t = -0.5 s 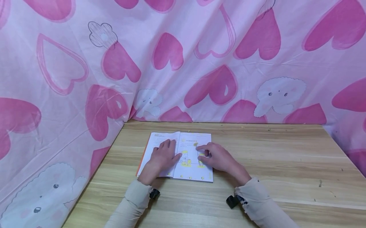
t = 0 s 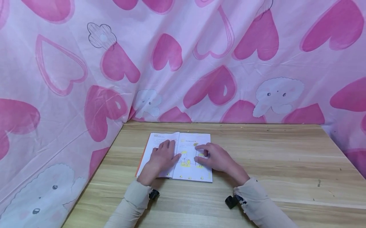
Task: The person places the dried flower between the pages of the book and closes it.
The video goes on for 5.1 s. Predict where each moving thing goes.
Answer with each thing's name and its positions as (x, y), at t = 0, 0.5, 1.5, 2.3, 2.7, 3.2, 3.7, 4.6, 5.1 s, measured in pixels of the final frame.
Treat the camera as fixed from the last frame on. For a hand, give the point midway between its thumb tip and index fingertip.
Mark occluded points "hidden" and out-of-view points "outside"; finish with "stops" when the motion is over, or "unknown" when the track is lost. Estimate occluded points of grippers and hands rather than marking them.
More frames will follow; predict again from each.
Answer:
orange paperback book: (176, 156) (176, 156) (177, 156) (180, 156) (183, 155) (185, 154) (189, 155) (193, 156) (193, 157)
left hand: (177, 150) (174, 147) (161, 139) (167, 134) (171, 133) (175, 135) (184, 135) (202, 153) (208, 161)
right hand: (196, 156) (209, 145) stops

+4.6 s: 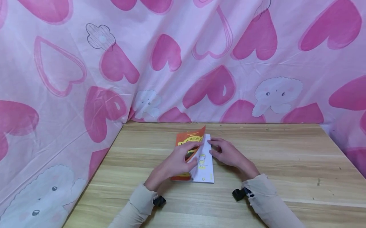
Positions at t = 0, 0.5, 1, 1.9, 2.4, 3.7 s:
left hand: (202, 153) (208, 161) (211, 166) (214, 172) (214, 173) (213, 177)

